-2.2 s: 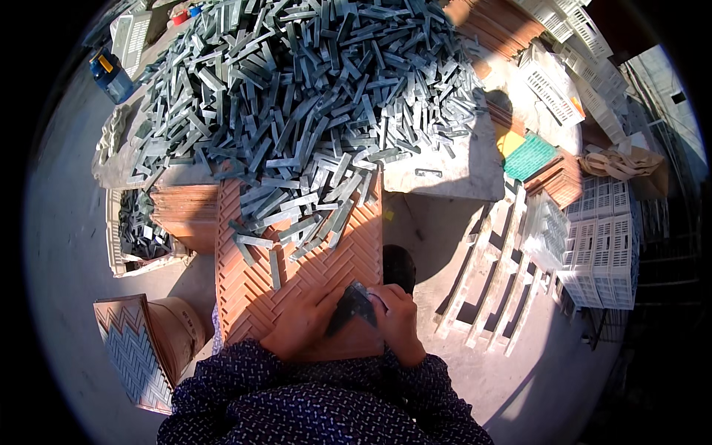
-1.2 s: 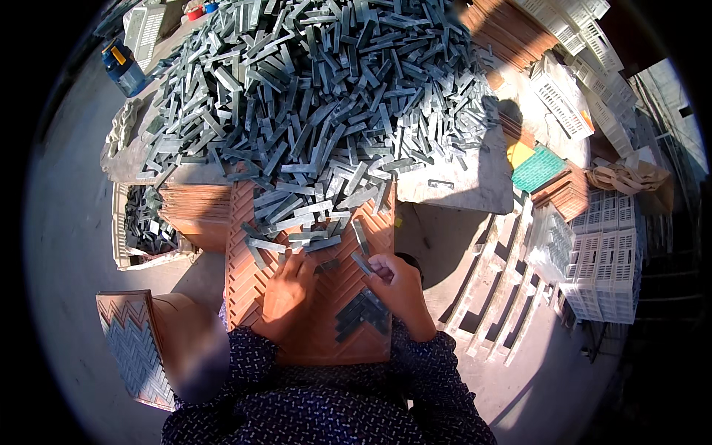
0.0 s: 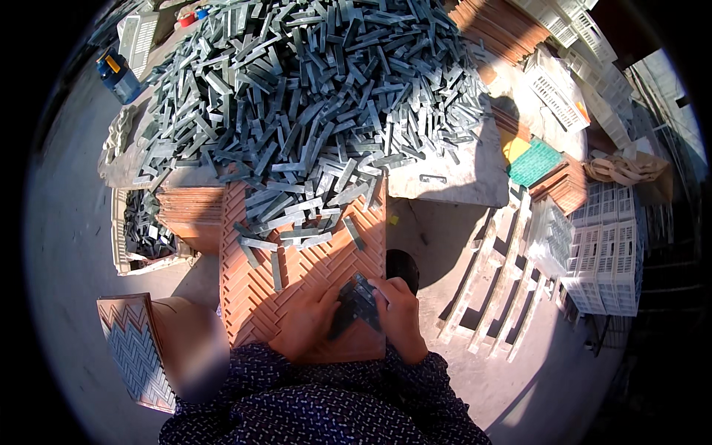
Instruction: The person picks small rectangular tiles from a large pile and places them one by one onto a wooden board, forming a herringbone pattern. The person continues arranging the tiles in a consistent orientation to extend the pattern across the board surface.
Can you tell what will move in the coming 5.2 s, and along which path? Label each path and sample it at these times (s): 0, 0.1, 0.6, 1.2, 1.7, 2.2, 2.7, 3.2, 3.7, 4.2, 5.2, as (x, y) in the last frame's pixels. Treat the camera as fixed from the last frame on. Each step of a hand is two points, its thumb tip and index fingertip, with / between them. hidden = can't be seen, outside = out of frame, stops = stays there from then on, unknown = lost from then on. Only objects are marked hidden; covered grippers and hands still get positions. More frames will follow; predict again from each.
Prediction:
gray-green rectangular tile: (354, 233) (354, 233) (357, 230) (381, 273) (374, 278) (369, 276) (365, 274) (366, 274) (368, 275) (368, 275) hidden
gray-green rectangular tile: (316, 240) (316, 240) (319, 236) (319, 253) (329, 279) (333, 279) (341, 281) (337, 283) (346, 276) (346, 276) hidden
left hand: (337, 307)/(338, 290) (341, 306)/(341, 290) (316, 259)/(320, 241) (306, 258)/(310, 246) (319, 290)/(323, 273) (324, 294)/(326, 278) (329, 298)/(334, 286) (322, 298)/(331, 283) (326, 297)/(332, 282) (312, 263)/(315, 251) (326, 284)/(325, 269)
right hand: (378, 293)/(375, 281) (378, 290)/(374, 279) (357, 240)/(363, 227) (386, 277)/(380, 275) (378, 288)/(381, 275) (377, 283)/(378, 272) (372, 278)/(374, 268) (347, 275)/(344, 269) (382, 271)/(382, 263) (372, 238)/(376, 230) (381, 269)/(380, 261)

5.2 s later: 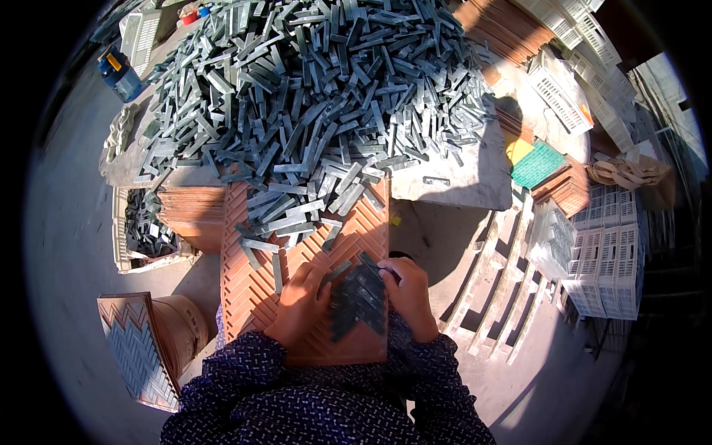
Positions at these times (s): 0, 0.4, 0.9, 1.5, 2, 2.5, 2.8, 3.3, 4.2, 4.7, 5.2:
pale gray rectangular tile: hidden hidden hidden hidden hidden hidden hidden hidden (307, 300) (271, 276) (297, 301)
left hand: (327, 286)/(326, 271) (335, 285)/(335, 270) (334, 280)/(338, 271) (308, 295)/(311, 286) (324, 281)/(333, 269) (298, 309)/(302, 300) (296, 314)/(299, 306) (323, 369)/(338, 360) (300, 307)/(310, 295) (261, 292)/(276, 272) (298, 312)/(305, 290)
right hand: (383, 271)/(382, 263) (378, 270)/(378, 262) (377, 267)/(378, 261) (365, 251)/(366, 246) (356, 255)/(358, 251) (364, 248)/(365, 243) (361, 255)/(357, 250) (361, 265)/(355, 259) (326, 284)/(317, 278) (340, 279)/(332, 267) (299, 292)/(302, 275)

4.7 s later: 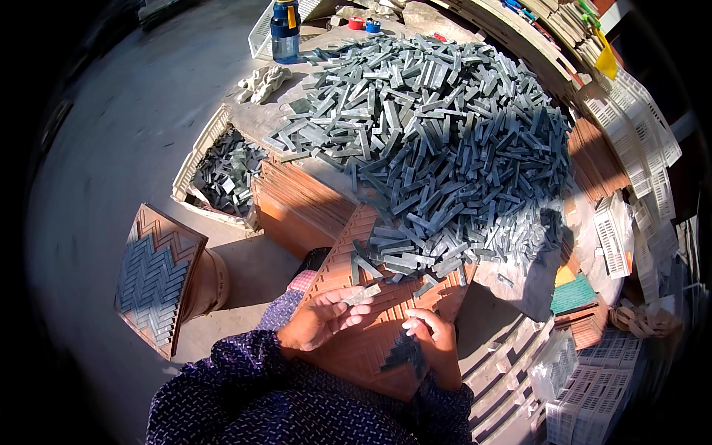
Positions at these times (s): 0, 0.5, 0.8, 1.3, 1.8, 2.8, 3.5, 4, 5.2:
pale gray rectangular tile: (362, 295) (373, 324) (377, 329) (367, 323) (371, 328) (391, 325) (414, 317) hidden hidden
gray-green rectangular tile: hidden hidden hidden (424, 295) (438, 303) (437, 320) (435, 319) (437, 311) hidden
gray-green rectangular tile: hidden hidden hidden (400, 296) (400, 296) (400, 296) (400, 296) (400, 296) (408, 311)
left hand: (347, 304)/(365, 293) (368, 333)/(381, 319) (363, 336)/(368, 324) (356, 333)/(364, 318) (362, 338)/(367, 326) (379, 332)/(389, 318) (399, 325)/(409, 314) (403, 321)/(411, 313) (392, 318)/(399, 307)
right hand: (414, 323)/(410, 311) (382, 319)/(390, 306) (405, 297)/(410, 286) (418, 295)/(422, 286) (441, 313)/(430, 306) (443, 328)/(445, 321) (439, 325)/(441, 319) (437, 315)/(441, 310) (433, 312)/(439, 308)

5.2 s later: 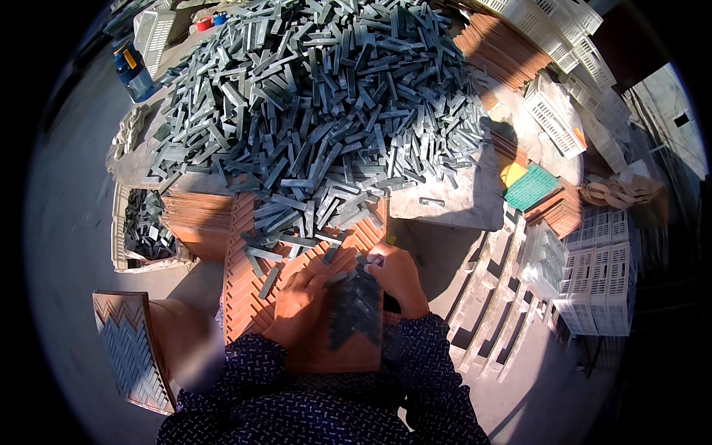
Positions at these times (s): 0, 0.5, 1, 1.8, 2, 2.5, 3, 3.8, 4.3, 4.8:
gray-green rectangular tile: hidden hidden hidden hidden hidden (360, 218) (358, 228) (372, 263) (368, 261) hidden
gray-green rectangular tile: hidden hidden hidden hidden hidden hidden hidden (353, 237) (353, 237) (370, 233)
left hand: (323, 291)/(324, 278) (325, 291)/(324, 278) (328, 282)/(331, 273) (325, 298)/(332, 278) (341, 316)/(345, 277) (330, 262)/(328, 243) (330, 290)/(335, 276) (318, 257)/(322, 246) (329, 275)/(324, 263) (332, 276)/(331, 263)
right hand: (367, 267)/(372, 260) (377, 282)/(380, 277) (369, 283)/(373, 276) (361, 275)/(360, 269) (387, 264)/(389, 257) (376, 224)/(377, 211) (376, 243)/(381, 234) (381, 275)/(384, 265) (370, 259)/(375, 251) (373, 248)/(376, 234)

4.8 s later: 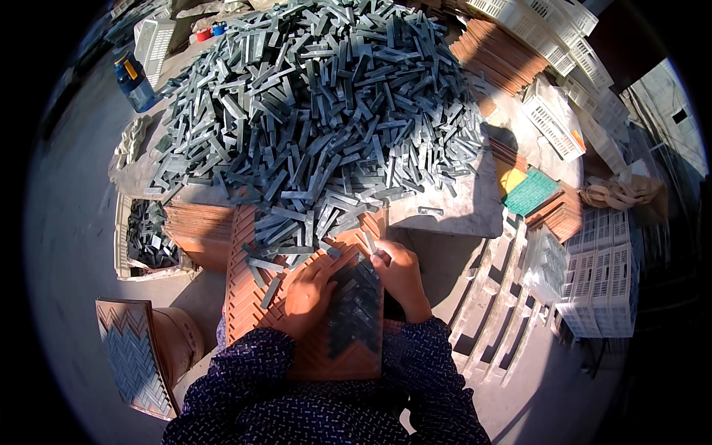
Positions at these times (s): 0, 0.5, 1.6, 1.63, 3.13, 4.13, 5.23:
gray-green rectangular tile: (369, 243) (372, 260) hidden hidden hidden hidden hidden
left hand: (333, 285)/(331, 272) (338, 279)/(343, 260) (323, 264)/(332, 247) (324, 261)/(333, 242) (328, 274)/(331, 265) (329, 277)/(337, 259) (324, 252)/(330, 239)
right hand: (373, 257)/(376, 243) (379, 269)/(379, 255) (354, 230)/(348, 222) (351, 228)/(344, 220) (375, 262)/(375, 253) (390, 251)/(389, 249) (383, 260)/(385, 248)

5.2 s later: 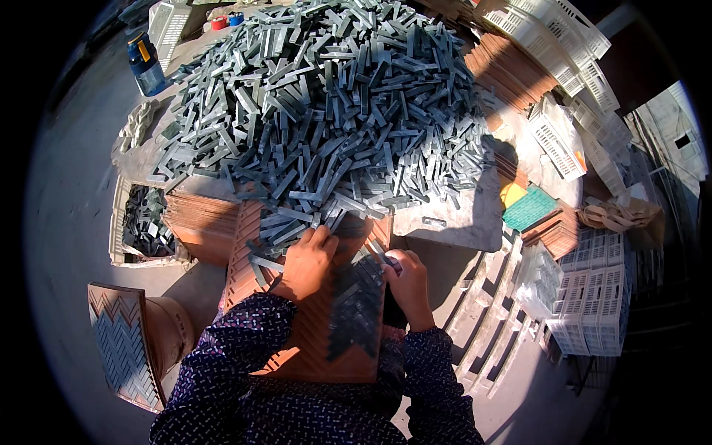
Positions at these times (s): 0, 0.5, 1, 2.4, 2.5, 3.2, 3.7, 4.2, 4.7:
gray-green rectangular tile: (272, 290) (272, 290) (272, 290) (272, 290) (272, 290) (272, 290) (275, 290) (279, 330) (287, 345)
gray-green rectangular tile: hidden hidden hidden hidden hidden hidden (308, 256) (322, 342) (322, 342)
left hand: (327, 254)/(335, 242) (334, 257)/(339, 244) (335, 263)/(347, 242) (333, 262)/(354, 239) (332, 261)/(353, 236) (256, 310)/(260, 299) (272, 306)/(270, 289) (272, 342)/(271, 329) (281, 359)/(279, 347)
right hand: (385, 266)/(388, 254) (380, 259)/(380, 251) (384, 267)/(384, 259) (394, 293)/(395, 286) (394, 294)/(395, 287) (369, 268)/(369, 254) (322, 264)/(320, 249) (327, 352)/(329, 342) (324, 351)/(329, 341)

